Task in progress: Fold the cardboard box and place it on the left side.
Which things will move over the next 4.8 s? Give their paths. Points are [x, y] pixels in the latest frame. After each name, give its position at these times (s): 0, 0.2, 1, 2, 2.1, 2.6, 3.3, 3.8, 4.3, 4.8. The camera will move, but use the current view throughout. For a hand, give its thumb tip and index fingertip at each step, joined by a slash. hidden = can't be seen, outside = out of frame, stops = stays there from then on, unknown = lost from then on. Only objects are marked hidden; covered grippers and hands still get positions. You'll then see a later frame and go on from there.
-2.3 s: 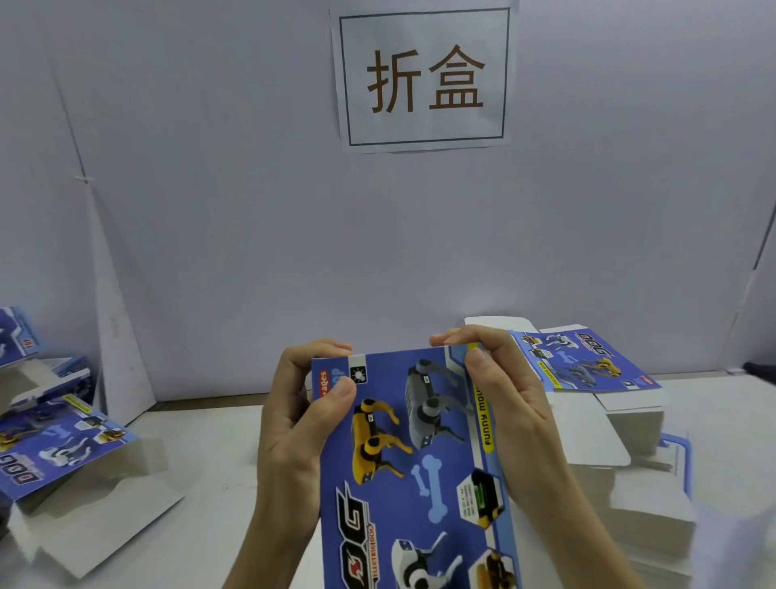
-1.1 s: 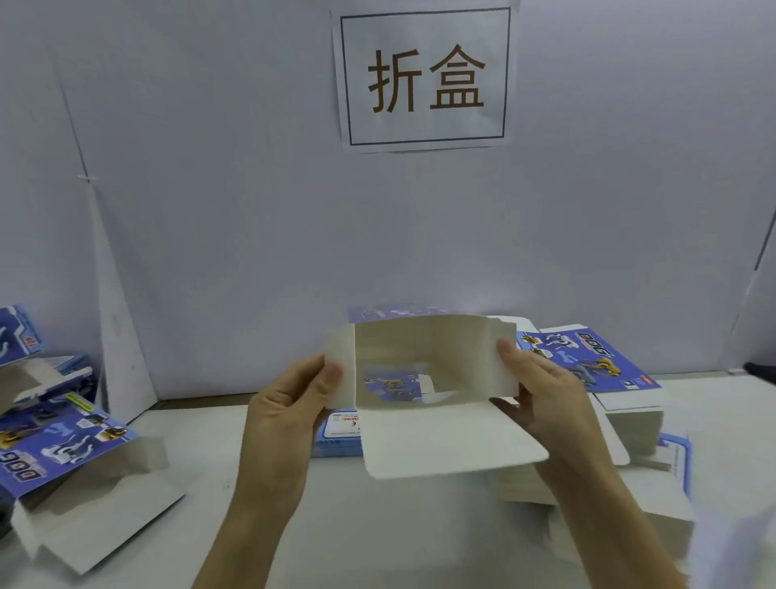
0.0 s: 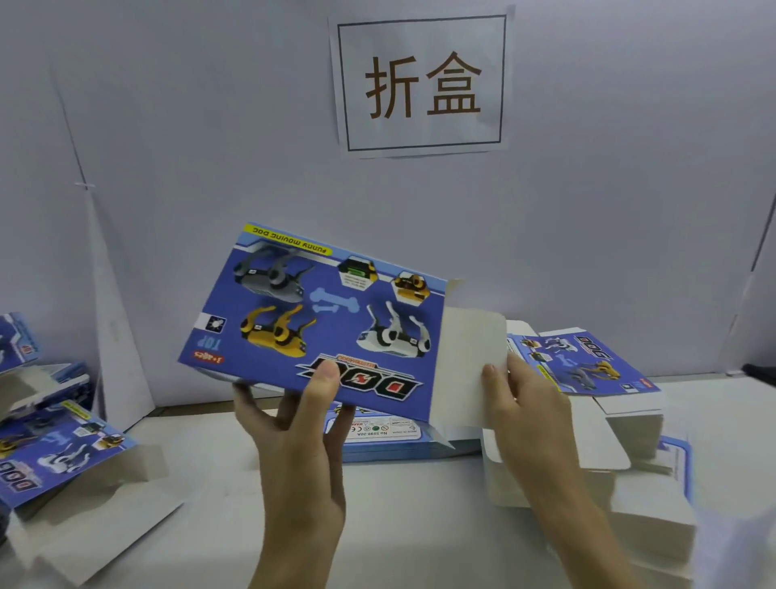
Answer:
blue robot dog cardboard box: [333, 325] [337, 317] [328, 327] [415, 387] [415, 387] [374, 388] [215, 392] hidden hidden hidden
blue robot dog cardboard box: [382, 430] [382, 430] [382, 430] [382, 430] [382, 430] [382, 430] [382, 430] [362, 417] [323, 422] [342, 385]
left hand: [332, 370]/[264, 344] [351, 373]/[253, 340] [325, 374]/[281, 344] [370, 467]/[357, 327] [380, 460]/[357, 333] [349, 441]/[340, 351] [165, 417]/[187, 418] [209, 377]/[220, 372] [308, 441]/[327, 419] [297, 367]/[276, 323]
right hand: [493, 360]/[486, 385] [490, 358]/[473, 346] [482, 359]/[463, 344] [448, 365]/[473, 297] [455, 378]/[476, 294] [425, 417]/[467, 298] [340, 391]/[333, 392] [384, 447]/[371, 416] [376, 458]/[356, 437] [427, 351]/[435, 342]

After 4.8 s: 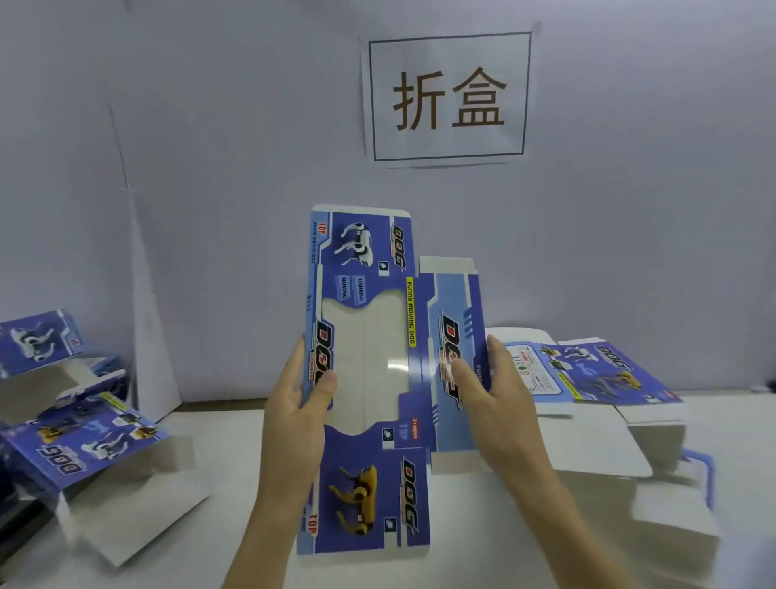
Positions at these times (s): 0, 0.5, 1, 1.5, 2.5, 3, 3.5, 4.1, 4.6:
blue robot dog cardboard box: [386, 379] [458, 363] hidden [486, 388] [502, 383] [486, 353] [525, 375] [542, 390] [499, 394]
left hand: [330, 366]/[310, 323] [340, 362]/[318, 327] [407, 383]/[388, 340] [391, 400]/[355, 373] [395, 381]/[346, 340] [387, 377]/[381, 353] [411, 386]/[380, 340] [377, 357]/[425, 354] [422, 417]/[410, 381]
right hand: [454, 354]/[461, 346] [478, 364]/[478, 337] [430, 387]/[417, 366] [478, 388]/[464, 387] [501, 363]/[485, 369] [455, 371]/[457, 330] [460, 384]/[458, 361] [533, 346]/[456, 348] [491, 427]/[449, 376]

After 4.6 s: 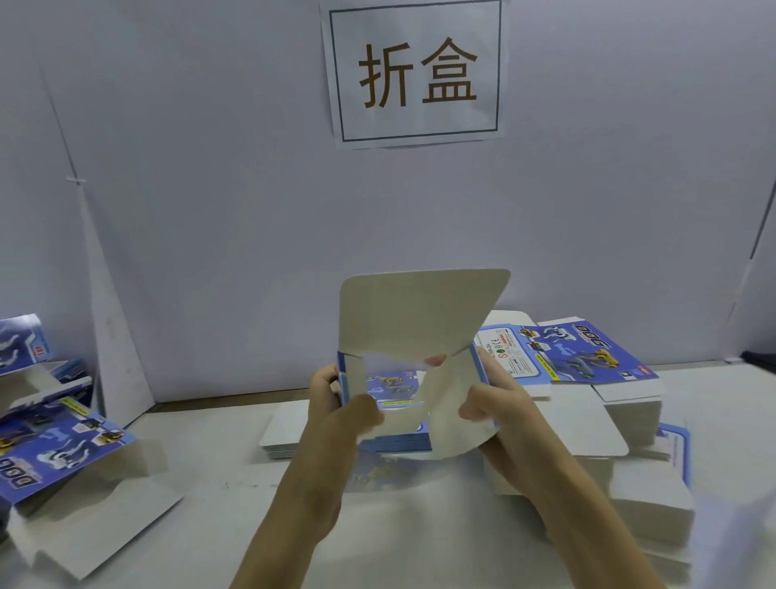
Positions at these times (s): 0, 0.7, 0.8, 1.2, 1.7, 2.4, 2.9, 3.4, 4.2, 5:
blue robot dog cardboard box: [415, 395] [431, 406] [441, 398] [412, 388] [385, 399] [409, 414] [408, 408] [400, 410] [403, 455] [418, 460]
left hand: [390, 409]/[379, 371] [389, 371]/[340, 318] [415, 394]/[357, 315] [468, 462]/[361, 302] [435, 463]/[375, 324] [449, 492]/[417, 343] [456, 490]/[425, 345] [454, 466]/[422, 352] [432, 398]/[382, 305] [353, 366]/[360, 329]
right hand: [462, 416]/[421, 364] [460, 383]/[452, 361] [477, 359]/[472, 351] [461, 346]/[443, 352] [451, 365]/[430, 349] [466, 348]/[453, 358] [500, 337]/[471, 349] [458, 357]/[435, 328] [441, 366]/[453, 356] [471, 349]/[474, 326]

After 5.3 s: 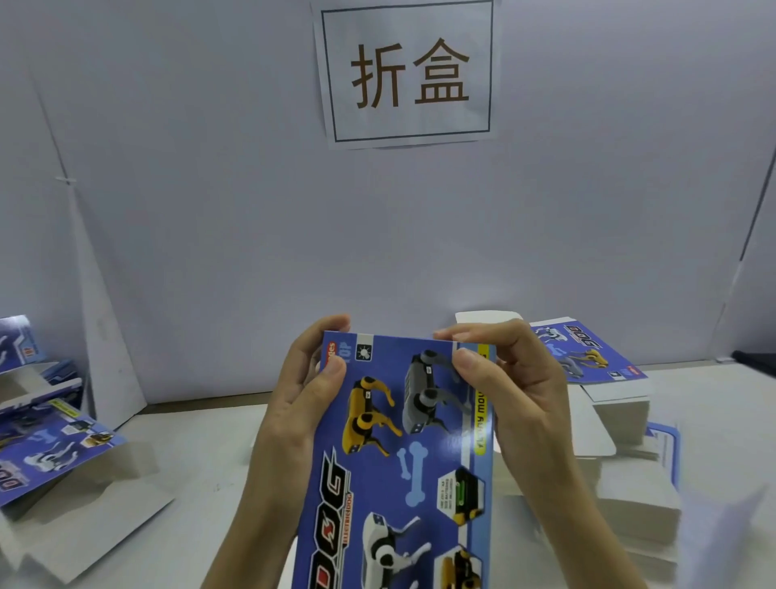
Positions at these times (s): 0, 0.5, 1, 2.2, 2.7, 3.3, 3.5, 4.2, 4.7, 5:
blue robot dog cardboard box: [403, 461] [408, 462] [343, 431] [405, 361] [369, 358] [308, 320] [317, 329] [328, 327] [343, 304] [329, 279]
left hand: [337, 366]/[348, 321] [328, 360]/[337, 337] [237, 354]/[248, 349] [312, 365]/[329, 341] [304, 374]/[341, 352] [318, 370]/[299, 331] [333, 382]/[310, 338] [353, 391]/[322, 343] [385, 385]/[357, 334] [413, 384]/[355, 336]
right hand: [459, 352]/[454, 342] [457, 347]/[449, 335] [415, 472]/[388, 370] [479, 333]/[462, 345] [528, 310]/[473, 315] [500, 323]/[479, 308] [493, 325]/[442, 317] [484, 338]/[462, 322] [496, 328]/[469, 322] [474, 343]/[455, 342]

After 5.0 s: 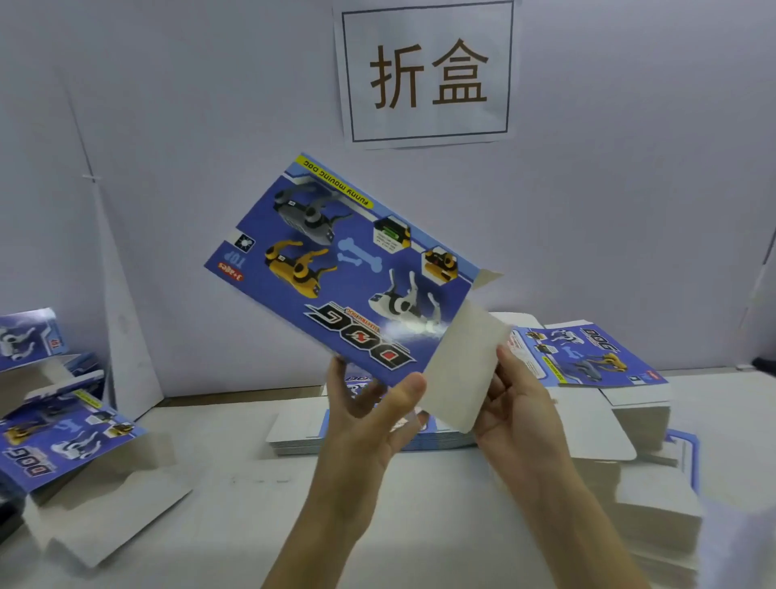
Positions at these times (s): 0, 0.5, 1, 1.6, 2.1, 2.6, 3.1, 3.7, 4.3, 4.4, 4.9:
blue robot dog cardboard box: [352, 277] [72, 280] hidden hidden hidden hidden hidden hidden hidden hidden hidden
blue robot dog cardboard box: [388, 413] [388, 413] [369, 407] [317, 376] [380, 332] [411, 342] [413, 366] [418, 369] [395, 355] [363, 360] [403, 426]
left hand: [436, 382]/[376, 334] [126, 310]/[99, 330] [326, 433]/[327, 402] [290, 405]/[301, 388] [306, 345]/[275, 299] [353, 351]/[328, 302] [360, 388]/[336, 357] [360, 375]/[333, 338] [448, 385]/[384, 326] [431, 380]/[357, 325] [388, 392]/[357, 341]
right hand: [493, 344]/[474, 342] [409, 432]/[411, 414] [386, 453]/[376, 451] [421, 413]/[407, 402] [456, 347]/[462, 309] [437, 369]/[420, 372] [466, 362]/[446, 366] [476, 358]/[451, 362] [383, 392]/[423, 327] [386, 403]/[372, 356] [449, 388]/[439, 323]

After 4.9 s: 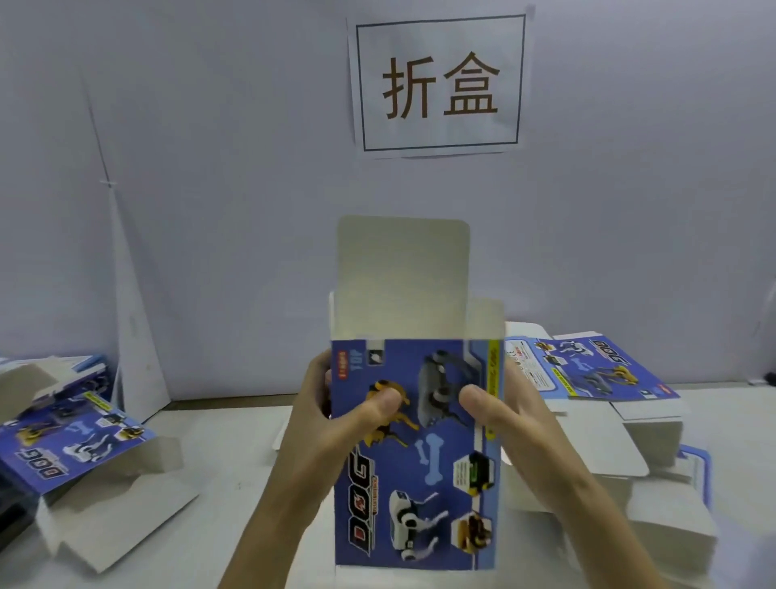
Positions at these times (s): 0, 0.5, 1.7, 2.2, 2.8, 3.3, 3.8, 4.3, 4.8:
blue robot dog cardboard box: [416, 437] [416, 432] [416, 438] [418, 411] [423, 404] [405, 392] [434, 397] [429, 398] [417, 408]
left hand: [400, 403]/[368, 350] [401, 399]/[342, 346] [379, 405]/[379, 379] [404, 406]/[387, 380] [398, 408]/[387, 372] [356, 411]/[356, 369] [467, 436]/[388, 318] [482, 460]/[375, 314] [486, 484]/[417, 328]
right hand: [462, 400]/[450, 333] [467, 379]/[449, 369] [483, 363]/[444, 356] [482, 370]/[465, 378] [467, 359]/[441, 358] [450, 398]/[432, 391] [493, 377]/[496, 397] [507, 354]/[507, 339] [496, 383]/[476, 366]

